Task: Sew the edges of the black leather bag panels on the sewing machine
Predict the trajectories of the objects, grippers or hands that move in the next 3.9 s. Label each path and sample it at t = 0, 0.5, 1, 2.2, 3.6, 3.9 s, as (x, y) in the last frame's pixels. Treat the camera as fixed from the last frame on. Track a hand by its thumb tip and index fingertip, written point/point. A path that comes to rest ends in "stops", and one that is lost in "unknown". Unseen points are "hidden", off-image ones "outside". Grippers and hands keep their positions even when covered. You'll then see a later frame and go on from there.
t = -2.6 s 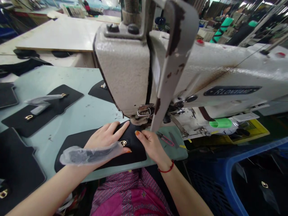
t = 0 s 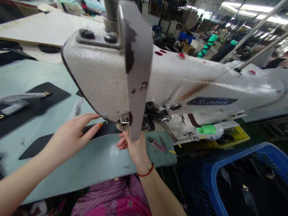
black leather bag panel with wrapped handle: (74, 135) (71, 135) (75, 134) (90, 170) (108, 186) (122, 180)
right hand: (124, 127)/(119, 137) (124, 128)/(119, 137) (122, 152)/(118, 162) (121, 161)/(118, 166) (122, 135)/(131, 145) (125, 139)/(135, 148)

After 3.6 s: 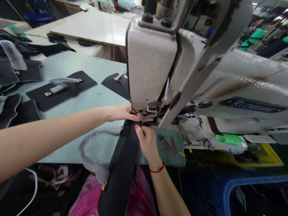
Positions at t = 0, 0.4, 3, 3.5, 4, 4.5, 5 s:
black leather bag panel with wrapped handle: (121, 168) (133, 167) hidden (134, 76) stops
black leather bag panel with wrapped handle: (62, 89) (62, 89) (63, 84) (77, 99) (85, 154) (90, 188) (90, 160)

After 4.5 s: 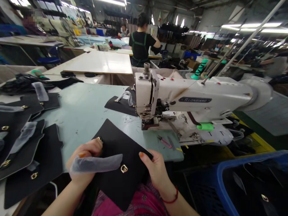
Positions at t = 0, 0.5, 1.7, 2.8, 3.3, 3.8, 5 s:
black leather bag panel with wrapped handle: (116, 162) (113, 151) (131, 114) (130, 117) (129, 117) (128, 118) (117, 127)
left hand: (95, 150)/(99, 152) (112, 162)/(127, 157) (136, 118)/(135, 117) (136, 123)/(135, 124) (136, 122)/(135, 123) (135, 120)/(135, 120) (137, 130)/(135, 127)
right hand: (142, 152)/(139, 160) (122, 161)/(116, 155) (143, 126)/(140, 134) (141, 126)/(137, 134) (140, 124)/(135, 132) (139, 123)/(133, 130) (144, 124)/(144, 136)

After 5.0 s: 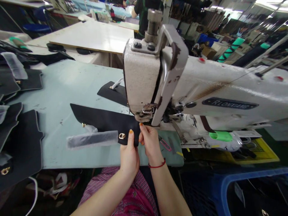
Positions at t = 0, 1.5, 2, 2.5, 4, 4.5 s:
black leather bag panel with wrapped handle: (107, 124) (101, 128) (101, 128) (107, 129) (105, 132) (105, 130)
pink thread snips: (166, 146) (130, 119) (149, 131) (164, 141) stops
left hand: (132, 130)/(131, 125) (112, 87)/(111, 96) unknown
right hand: (141, 123)/(141, 138) (130, 122)/(129, 126) unknown

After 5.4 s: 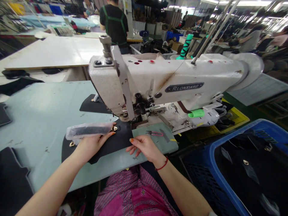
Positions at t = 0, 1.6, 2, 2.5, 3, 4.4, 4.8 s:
black leather bag panel with wrapped handle: (98, 140) (86, 134) (93, 132) (101, 133) (98, 134) (101, 145) (106, 151)
left hand: (111, 134)/(113, 125) (113, 122)/(112, 121) (113, 119)/(110, 121) (124, 133)/(128, 136) (125, 126)/(123, 135) (125, 123)/(127, 130) (125, 124)/(132, 129)
right hand: (130, 138)/(130, 148) (128, 128)/(130, 141) (128, 123)/(127, 135) (128, 123)/(128, 133) (129, 125)/(128, 134) (131, 143)/(130, 151) (138, 137)/(136, 141)

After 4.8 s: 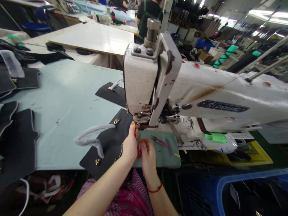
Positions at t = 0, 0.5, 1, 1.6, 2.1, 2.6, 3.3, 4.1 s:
black leather bag panel with wrapped handle: (108, 144) (108, 146) (112, 160) (129, 153) (128, 165) (127, 165) (126, 155) (124, 140)
left hand: (134, 123)/(139, 130) (129, 107)/(129, 103) (134, 122)/(135, 114) (118, 125)/(119, 117) (130, 143)/(129, 139) (132, 143)/(128, 139) (131, 130)/(130, 128) (130, 117)/(131, 114)
right hand: (142, 141)/(139, 144) (130, 126)/(124, 131) (132, 128)/(133, 140) (134, 147)/(138, 155) (133, 155)/(131, 157) (134, 154)/(131, 161) (134, 138)/(133, 146) (135, 126)/(135, 136)

